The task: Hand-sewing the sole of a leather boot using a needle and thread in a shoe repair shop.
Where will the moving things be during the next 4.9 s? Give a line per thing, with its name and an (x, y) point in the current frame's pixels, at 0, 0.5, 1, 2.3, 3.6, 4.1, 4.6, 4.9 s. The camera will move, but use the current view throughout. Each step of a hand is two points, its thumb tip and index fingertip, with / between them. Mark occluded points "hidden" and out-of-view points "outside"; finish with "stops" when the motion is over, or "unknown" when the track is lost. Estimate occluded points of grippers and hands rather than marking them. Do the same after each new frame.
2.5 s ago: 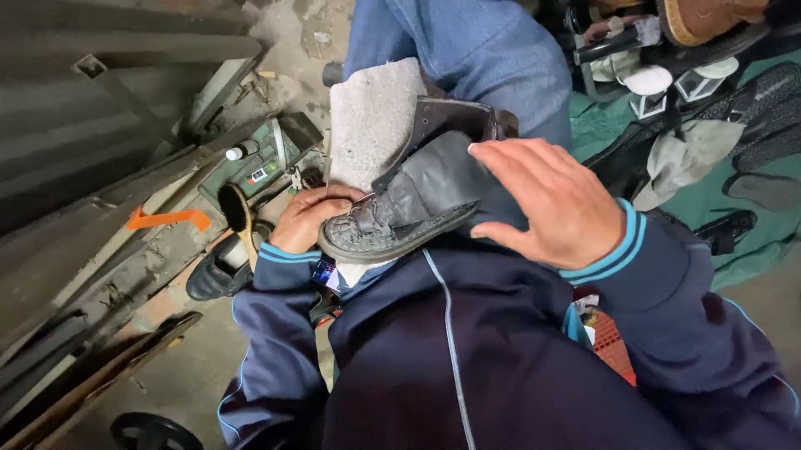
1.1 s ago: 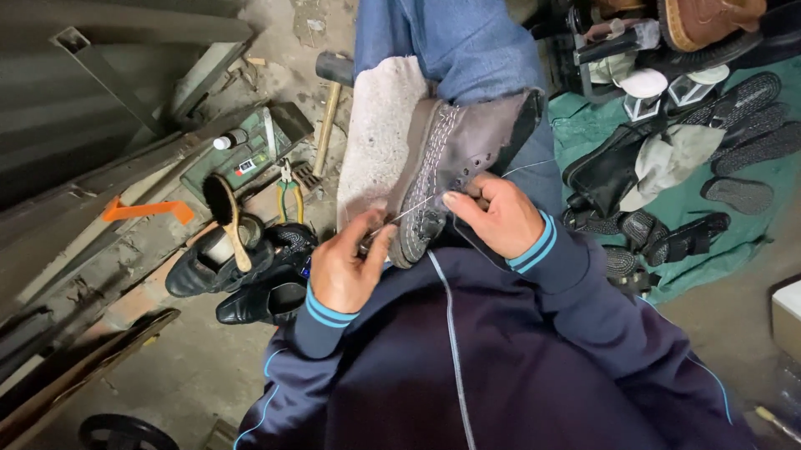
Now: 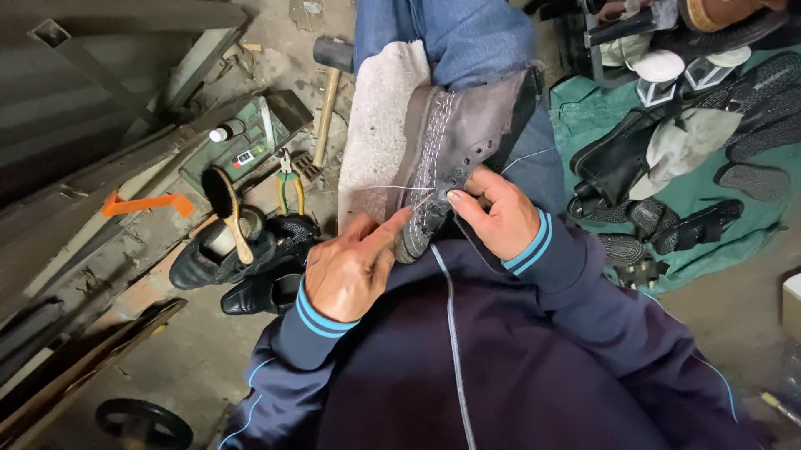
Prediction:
sewing awl needle: (416, 207) (420, 207) (416, 211) hidden (406, 194) (404, 193) (403, 193) hidden
white sewing thread: (407, 189) (407, 189) (407, 189) (407, 189) (447, 197) (430, 180) (428, 187) (425, 188)
left hand: (384, 241)/(408, 216) (388, 240)/(415, 216) (389, 241)/(414, 215) (406, 229)/(425, 198) (371, 211)/(399, 197) (378, 210)/(395, 198) (378, 206)/(396, 195) (380, 209)/(387, 204)
right hand: (461, 196)/(460, 184) (459, 195)/(457, 186) (445, 204)/(453, 192) (437, 196)/(435, 193) (478, 209)/(472, 214) (432, 180)/(428, 170) (444, 188)/(441, 179) (442, 191)/(437, 179)

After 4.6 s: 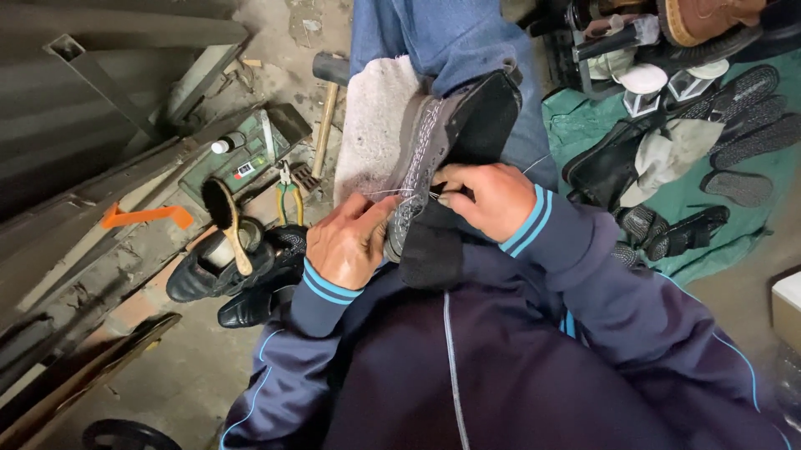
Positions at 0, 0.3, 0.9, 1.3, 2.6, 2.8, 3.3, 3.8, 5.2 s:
sewing awl needle: (404, 200) hidden hidden hidden (408, 260) (384, 229) (355, 214) (324, 281) (427, 250)
white sewing thread: (428, 194) (425, 195) (408, 199) (390, 215) (412, 223) (403, 208) (403, 206) (402, 221) (425, 208)
left hand: (380, 212)/(398, 202) (382, 216)/(388, 211) (415, 217)/(386, 220) (375, 227)/(326, 246) (412, 253)/(399, 268) (385, 221)/(366, 243) (374, 211)/(371, 208) (367, 273)/(365, 279) (415, 232)/(418, 214)
right hand: (444, 195)/(440, 187) (442, 198)/(436, 187) (451, 208)/(421, 204) (449, 210)/(427, 201) (426, 191)/(450, 213) (428, 194)/(452, 214) (508, 192)/(508, 197) (460, 204)/(454, 194) (460, 183)/(473, 188)

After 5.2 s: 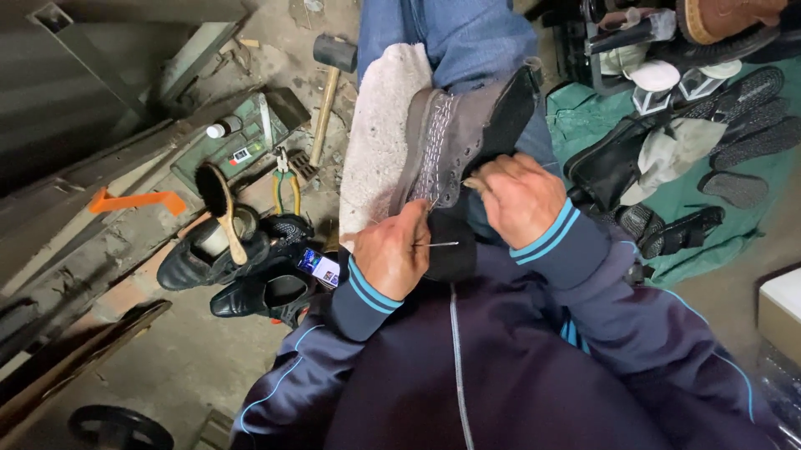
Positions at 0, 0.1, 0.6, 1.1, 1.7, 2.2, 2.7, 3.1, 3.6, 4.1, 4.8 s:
grey leather boot: (456, 148) (456, 147) (462, 156) (447, 147) (449, 143) (444, 136) stops
sewing awl needle: (433, 245) (428, 244) (376, 247) (337, 221) (351, 223) (349, 225) (392, 204) (402, 195) stops
white sewing thread: (432, 202) (430, 203) (409, 218) (391, 189) stops
left hand: (421, 226)/(425, 208) (421, 223)/(422, 211) (404, 233)/(387, 200) (367, 207)/(350, 177) (379, 207)/(365, 184) (343, 232)/(348, 214) (384, 237)/(392, 211) (382, 230)/(398, 203) (382, 233)/(400, 201) stops
right hand: (470, 178)/(482, 183) (470, 180)/(478, 180) (422, 212)/(445, 174) (432, 194)/(439, 175) (419, 201)/(434, 182) (419, 187)/(422, 171) (421, 188)/(418, 161) stops

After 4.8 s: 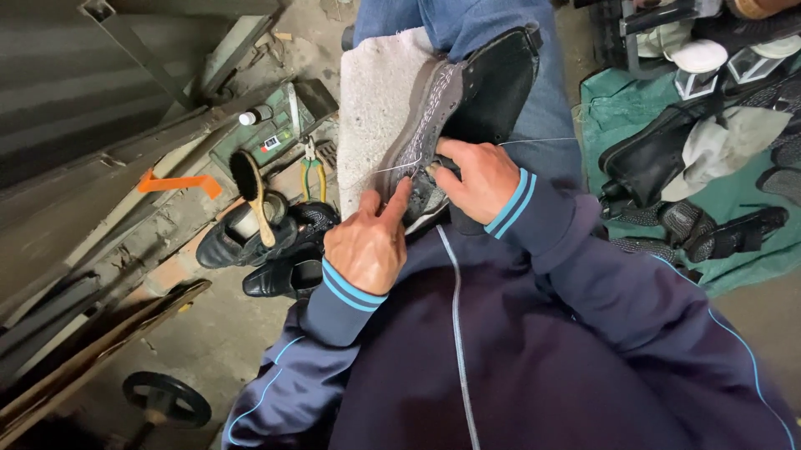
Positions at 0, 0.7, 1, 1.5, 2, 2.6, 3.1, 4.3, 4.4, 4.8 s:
grey leather boot: (461, 120) (458, 121) (443, 146) (449, 157) (450, 154) (463, 153) stops
sewing awl needle: (411, 176) hidden hidden hidden hidden hidden hidden (333, 212) (336, 208) (365, 202)
white sewing thread: (400, 166) (400, 166) (400, 166) (456, 176) (437, 188) (409, 184) (439, 181) (399, 190) (402, 184) (401, 181)
left hand: (393, 217)/(410, 182) (397, 204)/(412, 174) (372, 203)/(385, 189) (375, 218)/(390, 189) (383, 217)/(404, 200) (388, 216)/(405, 202) (391, 213)/(407, 198) (360, 209)/(334, 219) (354, 204)/(338, 217) (385, 194)/(389, 166)
right hand: (435, 168)/(431, 144) (421, 182)/(429, 181) (402, 215)/(405, 170) (635, 151)/(633, 149) (468, 192)/(463, 195) (458, 181)/(455, 172) (461, 187)/(454, 162) (511, 161)/(508, 158) (542, 153)/(543, 146) (423, 186)/(433, 164)

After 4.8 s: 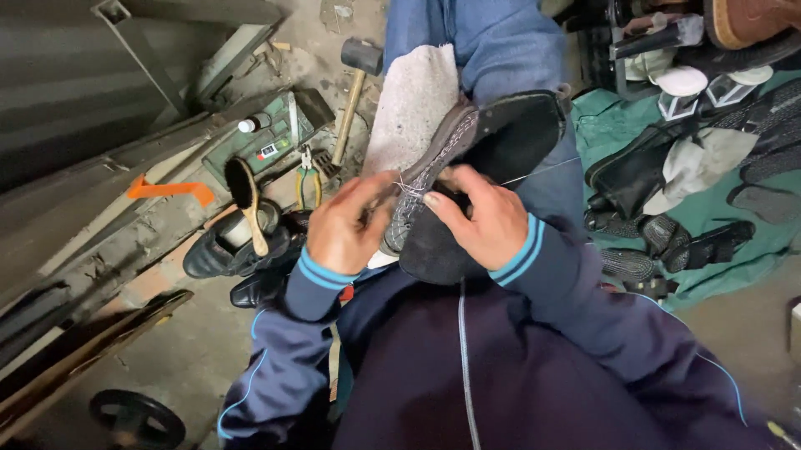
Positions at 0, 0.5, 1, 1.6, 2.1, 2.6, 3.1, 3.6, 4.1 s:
grey leather boot: (466, 165) (469, 163) (471, 148) (482, 128) (476, 135) stops
sewing awl needle: (372, 210) (366, 201) (372, 196) (409, 226) (366, 231) (358, 216) (371, 204) (303, 236) (388, 213)
white sewing thread: (409, 190) (414, 195) (420, 191) (446, 195) (422, 196) (425, 186) (423, 186) (427, 187) (433, 182)
left hand: (392, 203)/(397, 175) (391, 192)/(394, 178) (400, 184)/(394, 193) (445, 222)/(438, 242) (391, 214)/(385, 236) (380, 198)/(384, 203) (391, 196)/(391, 194) (313, 239)/(303, 225) (402, 207)/(407, 191)
right hand: (429, 195)/(438, 173) (439, 199)/(468, 214) (444, 184)/(475, 204) (452, 163)/(490, 191) (448, 168)/(476, 183) (514, 176)/(511, 171) (532, 159)/(533, 159) (554, 152)/(553, 152) (532, 179)/(542, 175)

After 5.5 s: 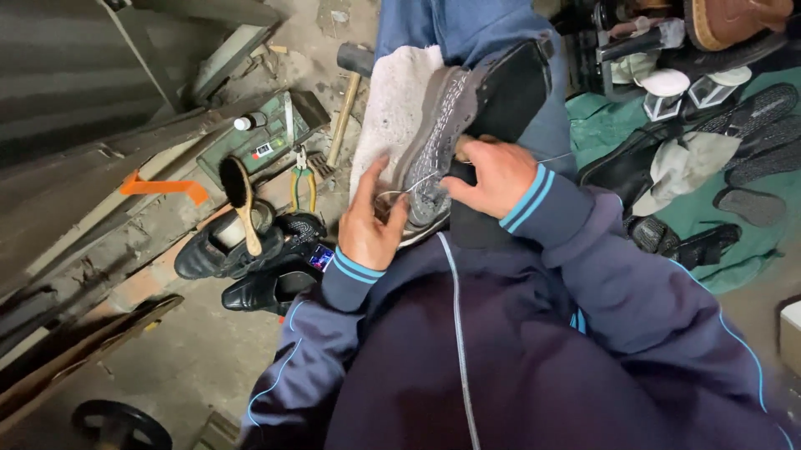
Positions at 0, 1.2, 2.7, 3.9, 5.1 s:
sewing awl needle: (380, 210) (400, 189) hidden hidden hidden
white sewing thread: (416, 185) (401, 179) (401, 179) (489, 170) (445, 168)
left hand: (401, 199)/(384, 157) (390, 227)/(396, 194) (411, 217)/(423, 182) (400, 219)/(409, 198) (400, 213)/(413, 191)
right hand: (444, 179)/(459, 158) (423, 191)/(432, 155) (426, 194)/(436, 180) (531, 179)/(526, 175) (456, 169)/(446, 155)

